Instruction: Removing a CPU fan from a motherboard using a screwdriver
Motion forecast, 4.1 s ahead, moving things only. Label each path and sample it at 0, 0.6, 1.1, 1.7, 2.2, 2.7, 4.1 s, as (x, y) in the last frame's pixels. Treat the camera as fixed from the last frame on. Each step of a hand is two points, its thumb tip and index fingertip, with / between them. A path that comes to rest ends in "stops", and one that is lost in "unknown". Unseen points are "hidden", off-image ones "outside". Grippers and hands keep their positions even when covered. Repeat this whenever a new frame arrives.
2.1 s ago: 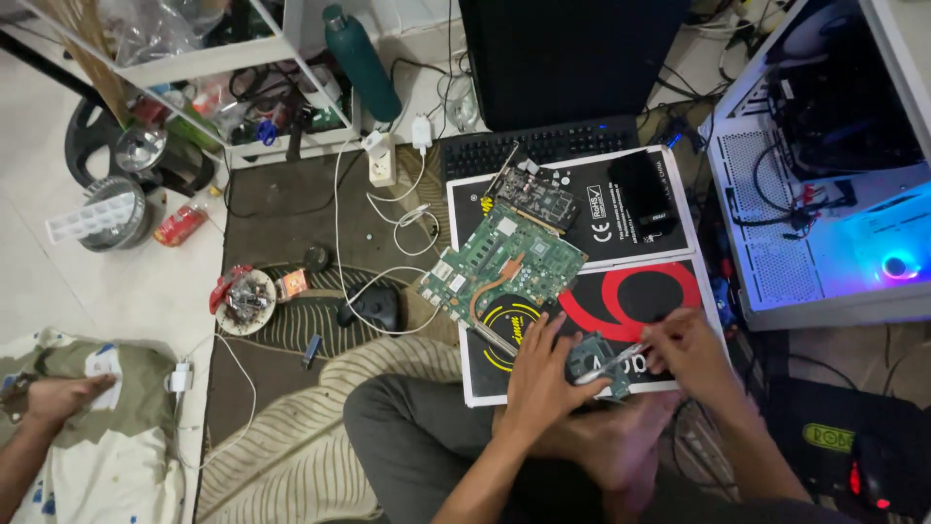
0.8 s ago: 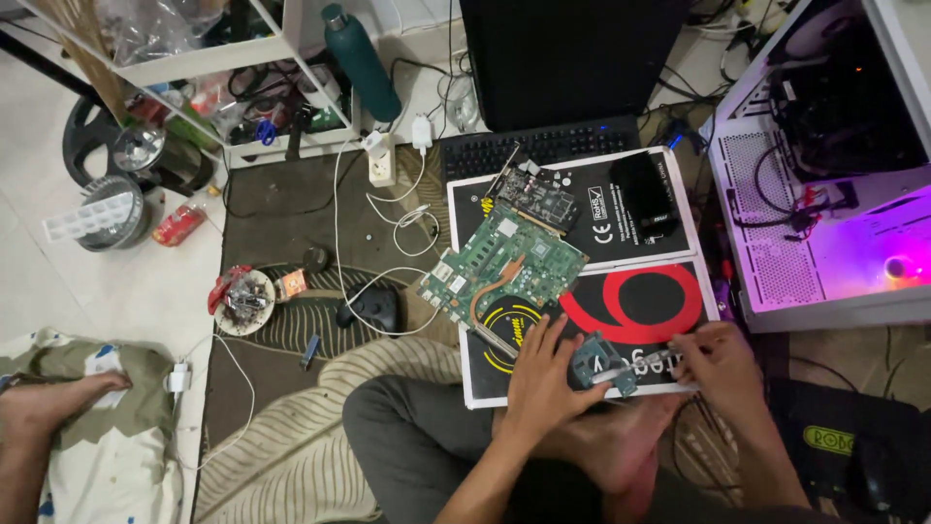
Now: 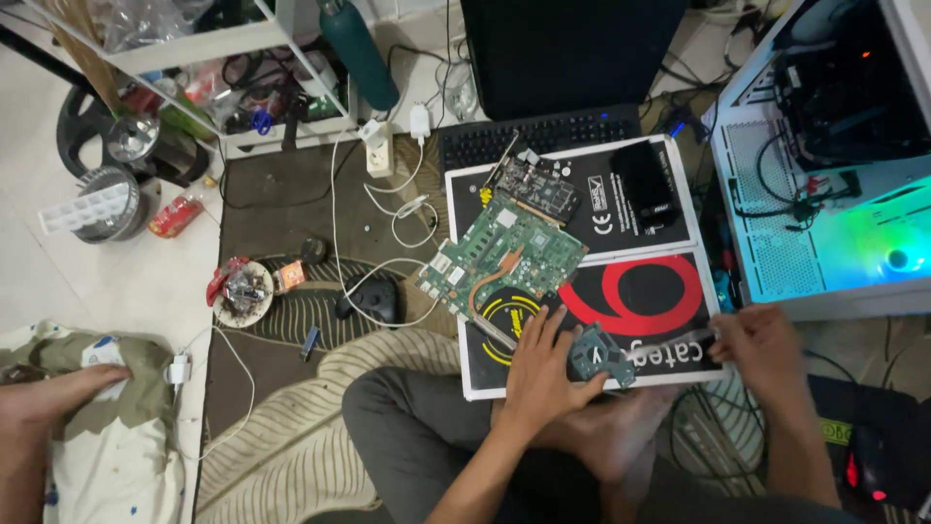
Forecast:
clear toothbrush: (672, 345) (668, 343) (665, 363) (669, 370) (626, 352) (634, 324) (605, 334)
right hand: (716, 319)/(734, 316) (711, 316)/(738, 320) (696, 330)/(713, 327) (697, 333)/(715, 324) (659, 318)/(659, 330) (670, 295)/(678, 306) (627, 308)/(635, 313)

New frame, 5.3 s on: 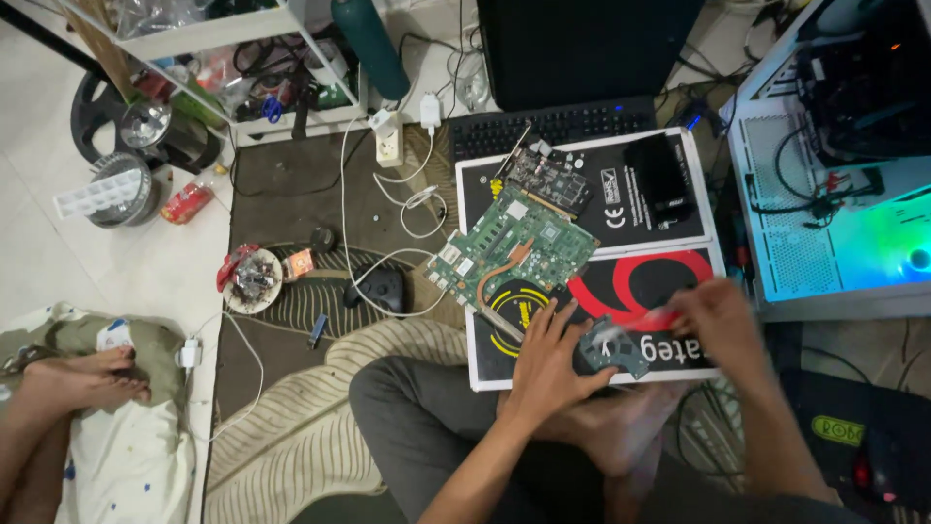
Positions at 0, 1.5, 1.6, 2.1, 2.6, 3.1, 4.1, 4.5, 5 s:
clear toothbrush: (637, 325) (656, 321) (624, 353) (661, 320) (626, 349) (644, 331) (637, 314) (640, 313) (626, 352)
right hand: (677, 296)/(691, 297) (698, 300)/(707, 310) (652, 328)/(666, 326) (708, 296)/(726, 298) (660, 317)/(659, 334) (685, 308)/(706, 302) (681, 292)/(703, 287) (687, 293)/(711, 289) (659, 325)/(679, 321)

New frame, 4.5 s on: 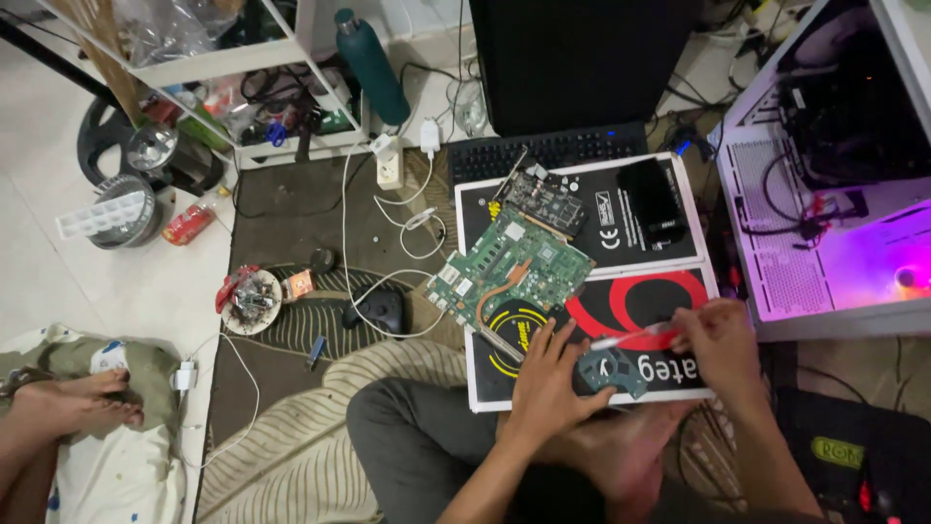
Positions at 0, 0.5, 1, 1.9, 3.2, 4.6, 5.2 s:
clear toothbrush: (637, 333) (625, 372) (662, 351) (678, 365) (632, 373) (622, 348) (617, 360)
right hand: (682, 312)/(705, 309) (656, 344)/(675, 340) (708, 327)/(729, 331) (728, 341)/(747, 343) (666, 346)/(671, 366) (657, 326)/(675, 321) (653, 337)/(670, 327)

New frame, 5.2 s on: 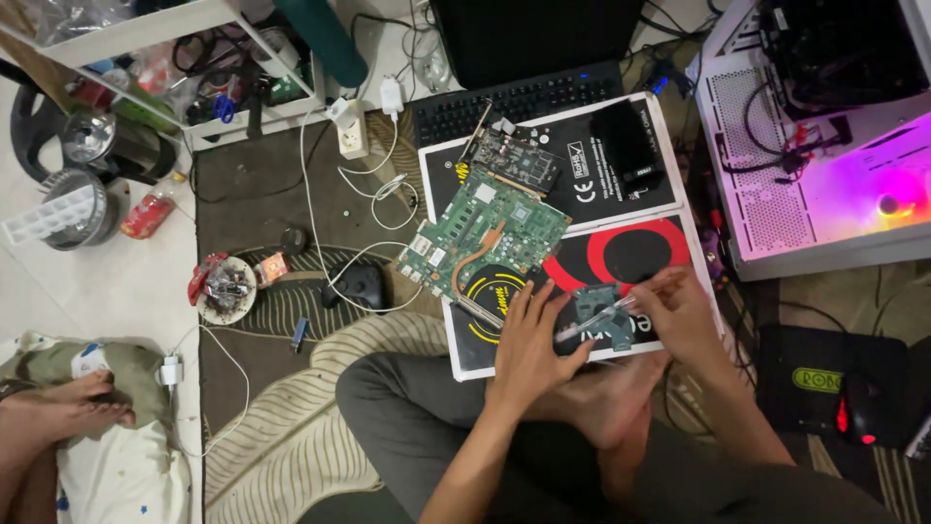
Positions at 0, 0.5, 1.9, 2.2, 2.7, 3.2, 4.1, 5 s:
clear toothbrush: (599, 316) (605, 335) (636, 296) (651, 264) (628, 288) (609, 314) (637, 301) (630, 298)
small blue-green circuit board: (601, 316) (605, 322) (623, 257) (625, 208) stops
black finned heatsink: (627, 147) (627, 147) (567, 298) (583, 331) (595, 335) (596, 331) (591, 334) (587, 330)
left hand: (596, 345)/(569, 294) (630, 248)/(627, 203) (571, 340)/(554, 292) (588, 372)/(585, 335) (605, 375)/(588, 318) (594, 369)/(582, 307) (603, 378)/(582, 320) (596, 354)/(582, 306)
right hand: (635, 290)/(652, 279) (639, 308)/(657, 302) (631, 271)/(639, 254) (680, 222)/(704, 209) (659, 243)/(672, 235) (629, 267)/(642, 253) (682, 258)/(700, 257) (679, 259)/(698, 257)

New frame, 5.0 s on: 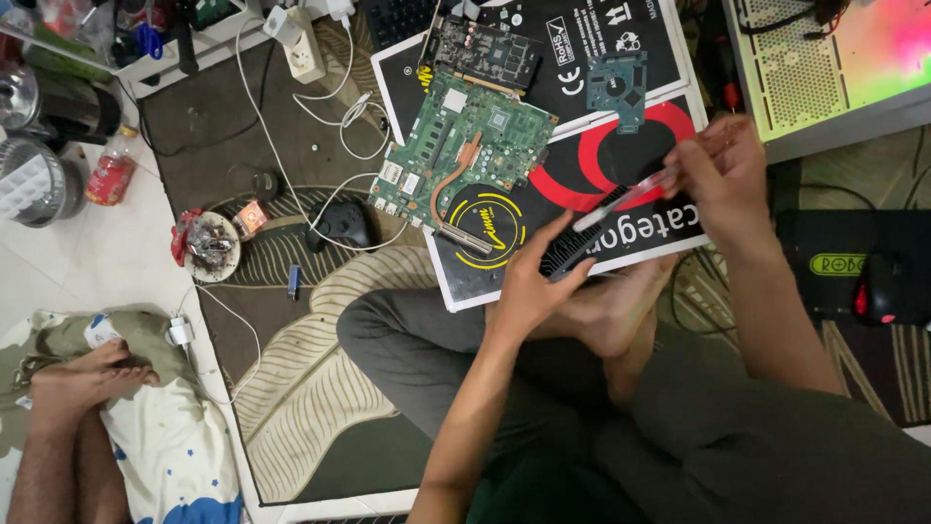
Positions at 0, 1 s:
clear toothbrush: (626, 196) (642, 179)
right hand: (681, 142)/(704, 135) (705, 127)/(722, 118)

